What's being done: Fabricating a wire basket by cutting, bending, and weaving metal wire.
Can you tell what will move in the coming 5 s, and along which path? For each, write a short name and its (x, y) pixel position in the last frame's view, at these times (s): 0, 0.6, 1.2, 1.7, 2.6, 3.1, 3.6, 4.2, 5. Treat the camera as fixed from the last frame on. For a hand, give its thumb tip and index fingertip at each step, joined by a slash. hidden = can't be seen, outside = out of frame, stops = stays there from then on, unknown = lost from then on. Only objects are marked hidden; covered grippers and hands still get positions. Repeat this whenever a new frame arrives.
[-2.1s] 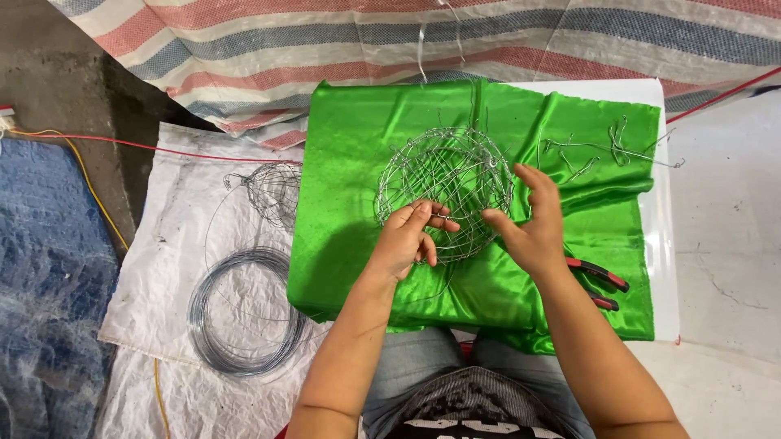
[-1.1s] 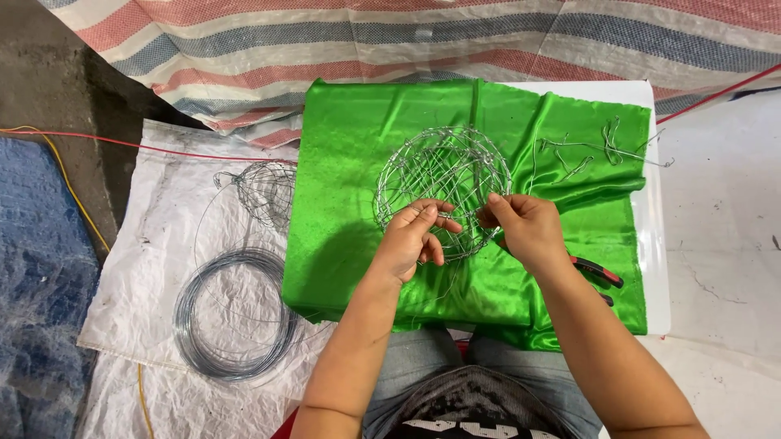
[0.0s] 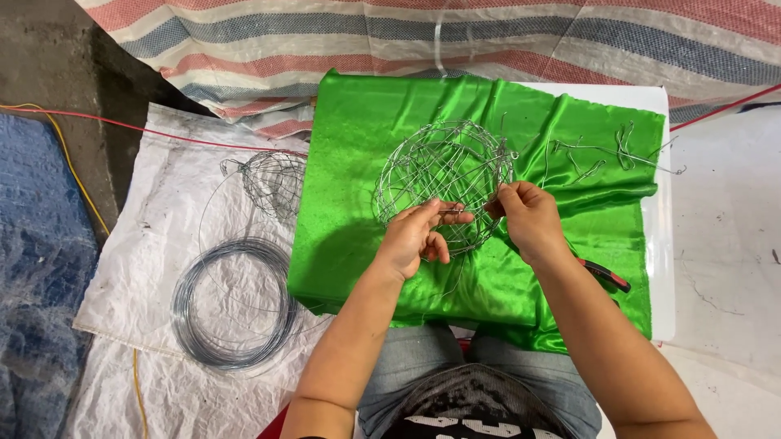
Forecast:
left hand: (432, 200)/(458, 206) (432, 193)/(436, 199) (443, 211)/(438, 212) (450, 164)/(464, 149) (428, 154)/(424, 134) (451, 159)/(425, 127) (419, 154)/(417, 123) (453, 192)/(430, 144) (444, 196)/(433, 141)
right hand: (503, 183)/(496, 199) (500, 184)/(493, 196) (465, 202)/(472, 177) (472, 196)/(473, 189) (461, 192)/(460, 194) (468, 183)/(469, 175) (454, 176)/(452, 170) (460, 199)/(459, 192) (457, 201)/(464, 204)

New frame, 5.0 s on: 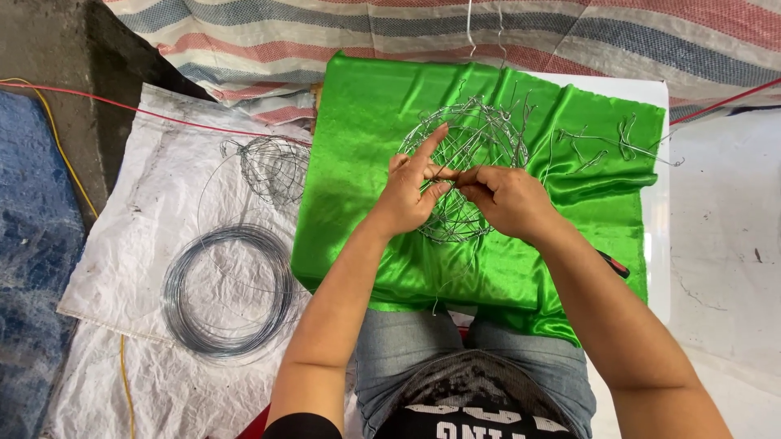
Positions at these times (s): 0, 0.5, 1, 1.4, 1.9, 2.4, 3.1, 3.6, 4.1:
woven wire basket: (463, 168) (462, 168) (463, 168) (465, 164) (458, 159) (461, 148) (462, 135) (464, 132) (456, 129)
thin binding wire strand: (448, 284) (448, 284) (448, 284) (448, 284) (448, 284) (480, 252) (485, 215) (499, 174) (489, 135)
left hand: (450, 185)/(442, 129) (456, 182)/(441, 124) (448, 179)/(438, 122) (446, 172)/(427, 123) (429, 205)/(424, 180) (454, 232)/(464, 218) (482, 233)/(477, 222) (492, 218)/(482, 228) (487, 203)/(485, 206)
right hand: (463, 190)/(469, 193) (464, 191)/(469, 194) (461, 186)/(469, 189) (467, 195)/(469, 170) (467, 268)/(456, 256) (468, 240)/(469, 241) (478, 211)/(482, 217) (487, 179)/(485, 186) (473, 159)/(474, 166)

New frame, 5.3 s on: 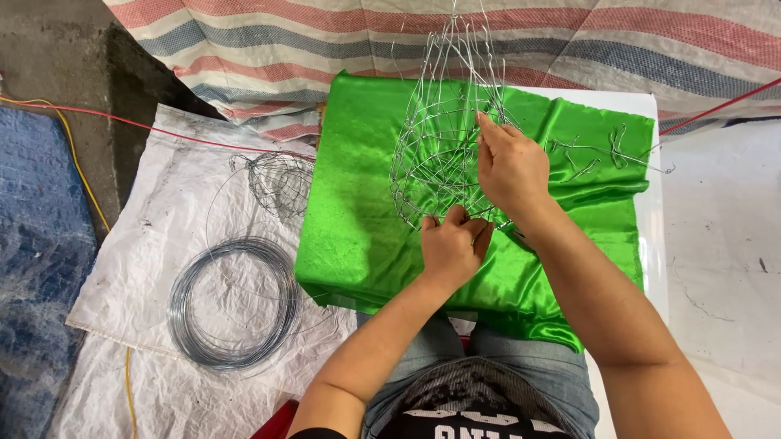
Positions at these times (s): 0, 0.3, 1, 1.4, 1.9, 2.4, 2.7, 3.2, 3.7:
woven wire basket: (454, 144) (452, 136) (457, 136) (461, 141) (464, 148) (472, 151) (478, 151) stops
thin binding wire strand: (477, 119) (464, 157) (410, 240) (486, 220) (432, 295) (496, 244) (506, 233) (511, 233) (535, 170)
left hand: (491, 225)/(484, 233) (487, 215)/(475, 209) (474, 200)/(472, 189) (471, 204)/(480, 187) (479, 217)/(485, 198) (473, 230)/(497, 218) (490, 248)/(501, 218) (499, 222)/(497, 225) (511, 236)/(499, 225)
right hand: (481, 139)/(476, 114) (485, 163)/(484, 124) (482, 225)/(477, 221) (504, 213)/(506, 210) (497, 241)/(493, 242) (499, 241)/(506, 247) (512, 232)/(519, 237) (514, 238)/(519, 243) (515, 200)/(520, 205)

